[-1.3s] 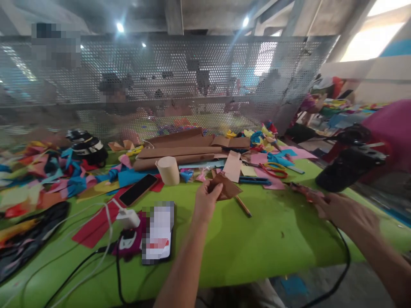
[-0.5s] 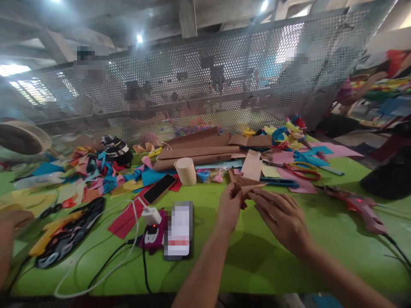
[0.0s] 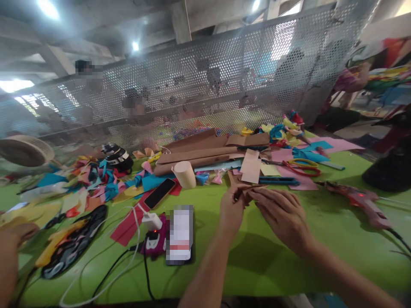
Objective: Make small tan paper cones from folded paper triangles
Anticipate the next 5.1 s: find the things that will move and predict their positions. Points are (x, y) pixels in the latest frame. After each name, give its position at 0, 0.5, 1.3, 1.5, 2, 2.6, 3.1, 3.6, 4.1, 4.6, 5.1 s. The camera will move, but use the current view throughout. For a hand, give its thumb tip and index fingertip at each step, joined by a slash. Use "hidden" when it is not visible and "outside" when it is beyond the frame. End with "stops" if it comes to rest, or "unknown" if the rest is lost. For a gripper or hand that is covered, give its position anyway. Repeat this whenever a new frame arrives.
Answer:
tan paper piece (cone): (243, 190) (244, 192) (252, 193) (251, 194) (249, 197) (250, 198) (252, 199) (253, 199) (251, 200) (252, 202) (253, 206)
left hand: (248, 194)/(251, 189) (251, 197)/(252, 190) (249, 198)/(252, 190) (249, 194)/(249, 188) (252, 194)/(248, 190) (261, 193)/(253, 190) (263, 195)/(255, 194) (265, 194)/(256, 194) (258, 199)/(252, 195) (263, 200)/(252, 197) (267, 203)/(254, 198)
right hand: (259, 202)/(247, 190) (262, 201)/(250, 191) (263, 202)/(254, 197) (262, 203)/(253, 196) (265, 200)/(258, 188) (266, 201)/(258, 189) (267, 201)/(259, 190) (269, 201)/(263, 196) (269, 196)/(262, 189) (272, 197)/(265, 197) (268, 198)/(263, 198)

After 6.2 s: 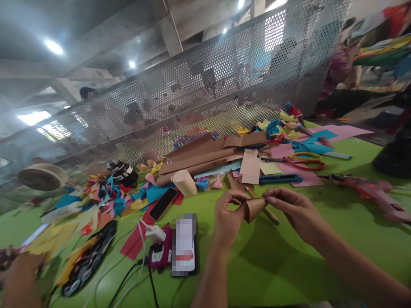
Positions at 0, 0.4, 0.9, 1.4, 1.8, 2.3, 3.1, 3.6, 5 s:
tan paper piece (cone): (254, 208) (255, 212) (253, 212) (252, 213) (247, 209) (263, 207) (260, 198) (261, 195) (264, 196)
left hand: (246, 204)/(249, 200) (249, 205)/(251, 203) (247, 205)/(249, 201) (250, 206)/(248, 196) (246, 206)/(247, 194) (255, 204)/(253, 197) (253, 199)/(247, 197) (252, 202)/(251, 195) (255, 204)/(256, 198)
right hand: (268, 199)/(265, 197) (264, 205)/(257, 200) (262, 209)/(257, 204) (260, 209)/(252, 201) (254, 209)/(257, 205) (265, 204)/(260, 201) (274, 198)/(272, 188) (269, 196)/(269, 199) (265, 200)/(263, 201)

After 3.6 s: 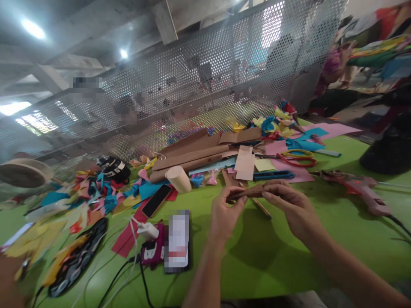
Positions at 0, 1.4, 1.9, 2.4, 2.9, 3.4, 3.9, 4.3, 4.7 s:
right hand: (263, 192)/(262, 195) (258, 196)/(257, 197) (256, 197)/(254, 196) (257, 197)/(254, 196) (255, 197)/(254, 198) (256, 196)/(255, 197) (259, 195)/(257, 197) (260, 193)/(260, 196) (267, 188)/(265, 192)

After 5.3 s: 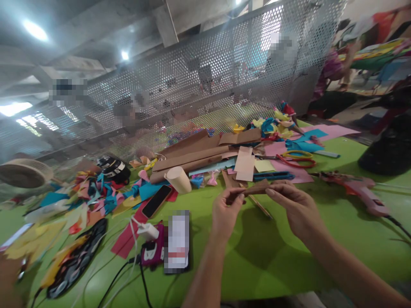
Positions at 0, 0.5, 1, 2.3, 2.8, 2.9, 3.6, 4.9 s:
left hand: (247, 195)/(246, 191) (249, 197)/(247, 192) (249, 196)/(247, 191) (242, 192)/(240, 194) (251, 199)/(249, 188) (250, 199)/(250, 189) (252, 200)/(253, 191) (254, 200)/(255, 191)
right hand: (267, 189)/(266, 192) (262, 193)/(261, 197) (260, 194)/(257, 196) (267, 190)/(267, 192) (260, 194)/(257, 198) (259, 195)/(256, 198) (256, 200)/(255, 202) (256, 199)/(255, 201)

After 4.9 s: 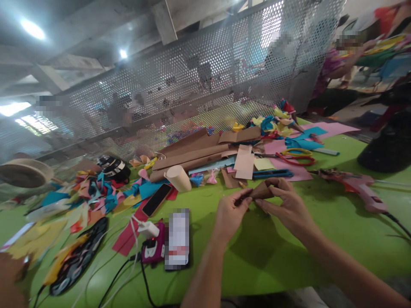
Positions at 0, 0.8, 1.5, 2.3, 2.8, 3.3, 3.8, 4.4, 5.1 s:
tan paper piece (cone): (260, 192) (257, 189) (259, 190) (255, 189) (244, 189) (244, 189) (246, 199) (245, 198) (242, 200)
right hand: (255, 197)/(255, 199) (258, 194)/(255, 195) (255, 196)/(255, 197) (256, 194)/(257, 194) (257, 197)/(255, 184) (255, 197)/(251, 180) (255, 198)/(253, 198) (251, 204)/(251, 201) (247, 206)/(248, 205)

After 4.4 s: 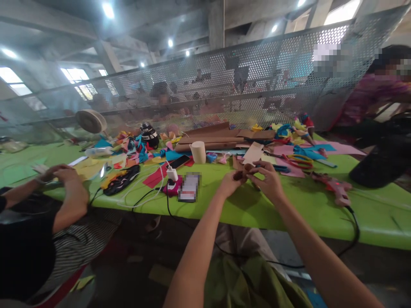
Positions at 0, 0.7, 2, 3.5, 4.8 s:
right hand: (248, 174)/(248, 174) (245, 176)/(245, 176) (248, 174)/(249, 165) (248, 175)/(249, 174) (253, 170)/(254, 171)

